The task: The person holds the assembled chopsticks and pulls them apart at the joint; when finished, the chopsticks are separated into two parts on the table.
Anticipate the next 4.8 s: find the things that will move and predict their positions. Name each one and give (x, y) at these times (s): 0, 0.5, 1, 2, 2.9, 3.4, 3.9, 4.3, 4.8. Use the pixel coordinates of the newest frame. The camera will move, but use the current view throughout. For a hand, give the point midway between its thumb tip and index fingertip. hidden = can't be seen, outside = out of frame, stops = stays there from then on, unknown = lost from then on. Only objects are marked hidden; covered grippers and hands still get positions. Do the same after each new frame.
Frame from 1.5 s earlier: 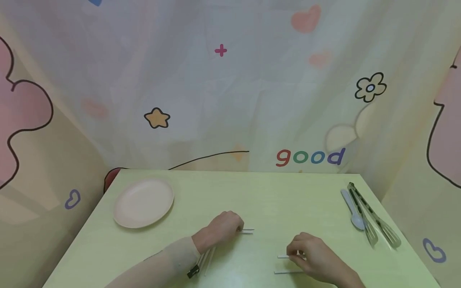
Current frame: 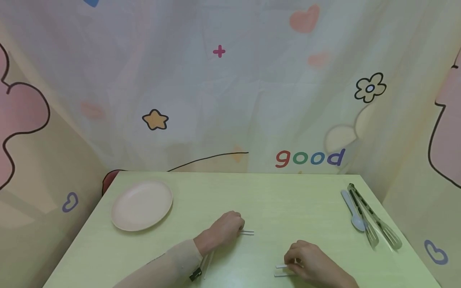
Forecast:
left hand: (241, 224) (241, 223) (240, 223) (222, 224) (210, 237) (206, 243) (206, 249) (203, 248) (196, 249)

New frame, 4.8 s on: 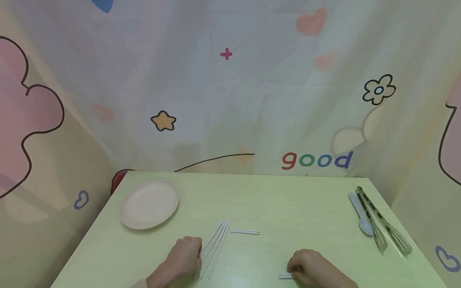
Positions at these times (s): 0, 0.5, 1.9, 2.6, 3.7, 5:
white chopstick tip half: (197, 259) (195, 258) (188, 239) (201, 218) (224, 209) (238, 211)
white chopstick handle half: (215, 233) (214, 232) (209, 218) (226, 202) (252, 205) (265, 211)
left hand: (202, 248) (200, 249) (191, 231) (203, 215) (224, 208) (242, 207)
right hand: (288, 265) (287, 265) (288, 244) (288, 226) (278, 207) (262, 208)

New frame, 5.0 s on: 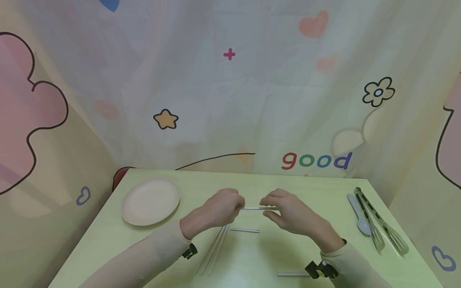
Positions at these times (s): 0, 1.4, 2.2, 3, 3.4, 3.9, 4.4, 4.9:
white chopstick tip half: (238, 209) (195, 196) (217, 202) (235, 206) (238, 208) (241, 211) (244, 213) (244, 216)
white chopstick handle half: (265, 209) (309, 200) (293, 210) (293, 221) (293, 227) (291, 234) (290, 241) (290, 246)
left hand: (242, 205) (200, 193) (220, 199) (234, 204) (236, 205) (240, 206) (243, 208) (244, 210)
right hand: (263, 206) (297, 197) (285, 205) (287, 216) (285, 220) (283, 228) (281, 234) (281, 238)

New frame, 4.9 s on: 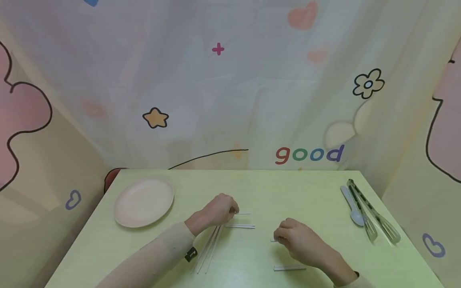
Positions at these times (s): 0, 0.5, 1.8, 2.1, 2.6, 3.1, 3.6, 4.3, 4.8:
white chopstick tip half: (238, 214) (239, 217) (241, 223) (241, 222) (243, 223) stops
white chopstick handle half: (285, 241) (285, 244) (285, 254) (286, 255) (286, 258) (287, 261) stops
left hand: (238, 207) (239, 212) (240, 217) stops
right hand: (276, 234) (277, 237) (276, 247) (277, 247) (279, 249) (280, 251) (280, 254) stops

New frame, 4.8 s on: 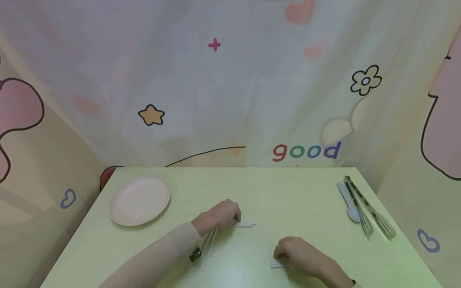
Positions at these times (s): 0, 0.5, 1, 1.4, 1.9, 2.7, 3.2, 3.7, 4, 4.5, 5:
white chopstick tip half: hidden hidden (196, 258) (196, 258) (195, 255) (192, 250) (190, 252) (189, 248) (189, 235) (199, 212) (209, 198)
white chopstick handle half: (209, 235) (209, 235) (209, 235) (209, 235) (210, 228) (209, 226) (209, 227) (208, 226) (210, 217) (222, 201) (233, 192)
left hand: (240, 216) (235, 214) (220, 214) (209, 223) (205, 230) (202, 232) (200, 236) (200, 232) (201, 222) (209, 204) (219, 192)
right hand: (276, 252) (277, 252) (276, 252) (276, 252) (276, 253) (276, 252) (277, 251) (276, 250) (276, 239) (271, 215) (259, 197)

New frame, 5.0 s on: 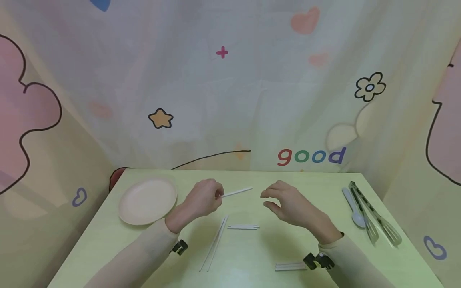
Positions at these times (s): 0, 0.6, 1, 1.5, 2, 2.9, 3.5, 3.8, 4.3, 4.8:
white chopstick tip half: (215, 198) (228, 189) (232, 189) (230, 193) (193, 184) (216, 194) (222, 195) (226, 196) (232, 199) (239, 205)
white chopstick handle half: (238, 192) (254, 189) (258, 192) (256, 194) (296, 191) (290, 204) (293, 211) (292, 216) (293, 226) (292, 234)
left hand: (224, 193) (236, 187) (243, 187) (239, 190) (204, 181) (223, 190) (229, 193) (233, 194) (239, 197) (244, 202)
right hand: (264, 199) (254, 188) (253, 189) (253, 192) (290, 189) (283, 200) (285, 207) (285, 212) (286, 222) (284, 229)

